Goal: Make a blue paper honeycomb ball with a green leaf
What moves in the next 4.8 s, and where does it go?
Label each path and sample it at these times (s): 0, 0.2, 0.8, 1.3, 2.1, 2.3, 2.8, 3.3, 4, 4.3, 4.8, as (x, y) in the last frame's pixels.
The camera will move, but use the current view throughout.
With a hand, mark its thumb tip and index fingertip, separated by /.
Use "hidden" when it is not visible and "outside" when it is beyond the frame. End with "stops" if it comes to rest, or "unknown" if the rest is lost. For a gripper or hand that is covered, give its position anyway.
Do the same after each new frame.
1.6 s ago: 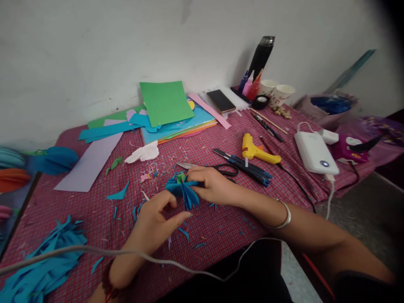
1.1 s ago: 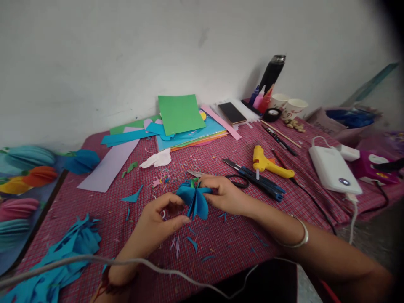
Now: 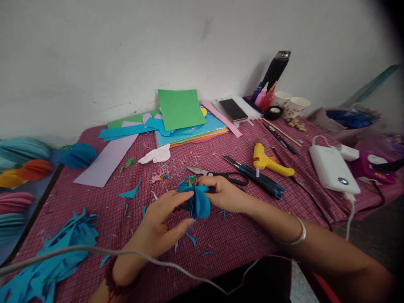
blue paper honeycomb ball with green leaf: (196, 199) (195, 199) (195, 203) (194, 201) (190, 208) (191, 203) (193, 200) (192, 202) (191, 207) (192, 202) (192, 201)
left hand: (189, 216)/(195, 194) (189, 216)/(195, 196) (184, 213)/(193, 201) (184, 212)/(191, 198) (179, 204)/(184, 199) (178, 201)/(190, 200) (181, 199)/(187, 197) (187, 206)/(189, 211) (187, 212)/(188, 224) (183, 210)/(192, 211) (184, 208)/(192, 207)
right hand: (196, 196)/(203, 200) (196, 197)/(204, 200) (195, 199)/(203, 203) (198, 199)/(203, 202) (196, 206)/(202, 207) (195, 202)/(198, 208) (195, 202)/(198, 208) (199, 203)/(197, 209) (199, 206)/(198, 214) (198, 201)/(198, 205) (196, 200)/(196, 205)

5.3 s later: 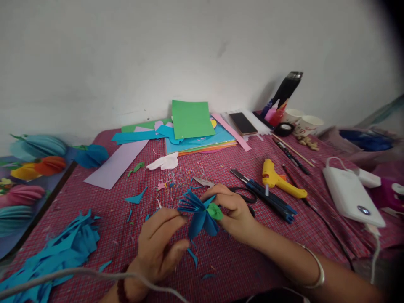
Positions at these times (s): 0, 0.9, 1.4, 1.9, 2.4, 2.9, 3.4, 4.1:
blue paper honeycomb ball with green leaf: (200, 213) (199, 214) (197, 216) (197, 219) (202, 225) (204, 214) (203, 214) (201, 218)
left hand: (185, 235)/(187, 224) (173, 220)/(184, 213) (183, 216)/(187, 216) (190, 224)/(195, 229) (192, 231)/(203, 227) (180, 216)/(177, 221) (181, 218)/(184, 220) (185, 218)/(196, 215)
right hand: (206, 210)/(206, 217) (200, 212)/(202, 217) (203, 213)/(202, 218) (204, 216)/(198, 221) (200, 223)/(202, 231) (205, 212)/(212, 219) (204, 211)/(210, 218) (206, 210)/(204, 218)

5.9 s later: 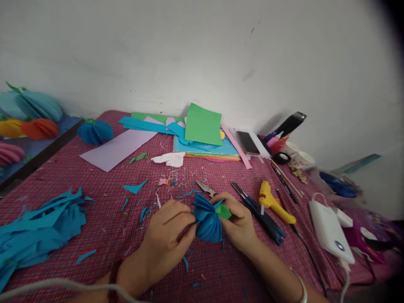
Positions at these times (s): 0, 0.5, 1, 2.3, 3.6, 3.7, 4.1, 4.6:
blue paper honeycomb ball with green leaf: (209, 217) (205, 227) (203, 225) (200, 223) (206, 228) (206, 227) (201, 232) (203, 242)
left hand: (191, 218)/(197, 228) (193, 223)/(205, 225) (195, 230)/(201, 240) (191, 224)/(199, 235) (194, 222)/(201, 228) (191, 220)/(202, 227) (193, 223)/(195, 231) (197, 228)/(202, 235)
right hand: (212, 213)/(215, 219) (210, 219)/(208, 227) (209, 223)/(205, 229) (208, 222)/(201, 226) (216, 220)/(211, 209) (216, 218)/(214, 214) (209, 227)/(211, 231) (209, 230)/(211, 239)

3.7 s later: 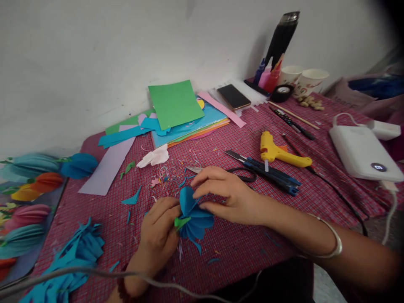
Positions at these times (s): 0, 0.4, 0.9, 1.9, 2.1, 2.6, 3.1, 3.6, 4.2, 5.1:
blue paper honeycomb ball with green leaf: (193, 216) (192, 221) (196, 231) (198, 217) (194, 204) (181, 189) (189, 190) (184, 184) (178, 182) (190, 195)
left hand: (179, 214)/(190, 217) (184, 215)/(186, 223) (188, 219)/(193, 225) (177, 207)/(180, 212) (172, 199)/(175, 205) (163, 198)/(165, 201) (175, 206)/(177, 210) (171, 203)/(172, 208) (174, 202)/(174, 209) (157, 198)/(159, 194)
right hand: (201, 204)/(194, 202) (201, 212)/(201, 218) (201, 216)/(203, 226) (200, 204)/(191, 204) (204, 182)/(197, 175) (203, 187)/(200, 185) (202, 189)/(197, 191) (207, 182)/(200, 162) (200, 195)/(193, 189) (196, 187)/(202, 189)

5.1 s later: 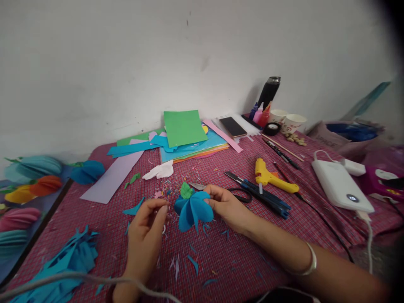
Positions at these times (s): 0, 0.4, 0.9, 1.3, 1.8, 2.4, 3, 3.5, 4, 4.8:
blue paper honeycomb ball with green leaf: (193, 208) (196, 209) (187, 208) (185, 208) (192, 211) (191, 205) stops
left hand: (164, 207)/(165, 204) (178, 220)/(179, 227) (169, 213)/(176, 213) (171, 208)/(174, 209) (177, 211)/(181, 212) (180, 270)/(189, 257) outside outside outside outside
right hand: (201, 200)/(205, 203) (203, 200)/(206, 200) (205, 217)/(201, 213) (201, 207)/(205, 209) (209, 195)/(211, 197) outside/(183, 270) outside outside outside outside

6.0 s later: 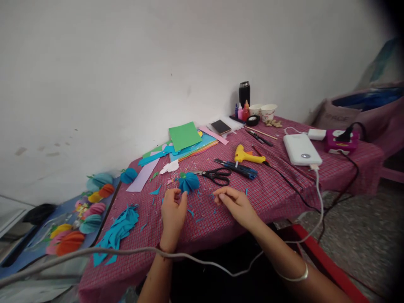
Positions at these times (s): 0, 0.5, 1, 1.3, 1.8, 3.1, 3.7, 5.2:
blue paper honeycomb ball with green leaf: (189, 182) (187, 182) (184, 190) (188, 196) (188, 199) (187, 197) (185, 198) (180, 197)
left hand: (184, 193)/(183, 194) (183, 187)/(182, 189) (176, 194)/(174, 187) (180, 199)/(179, 205) (180, 204)/(173, 214) (180, 204)/(177, 201) (171, 200)/(179, 204) unknown
right hand: (220, 194)/(214, 196) (219, 198)/(212, 200) (219, 198)/(213, 200) (205, 201)/(200, 200) (198, 195)/(195, 199) (194, 202)/(193, 205) (195, 200)/(194, 204) (191, 207)/(185, 206)

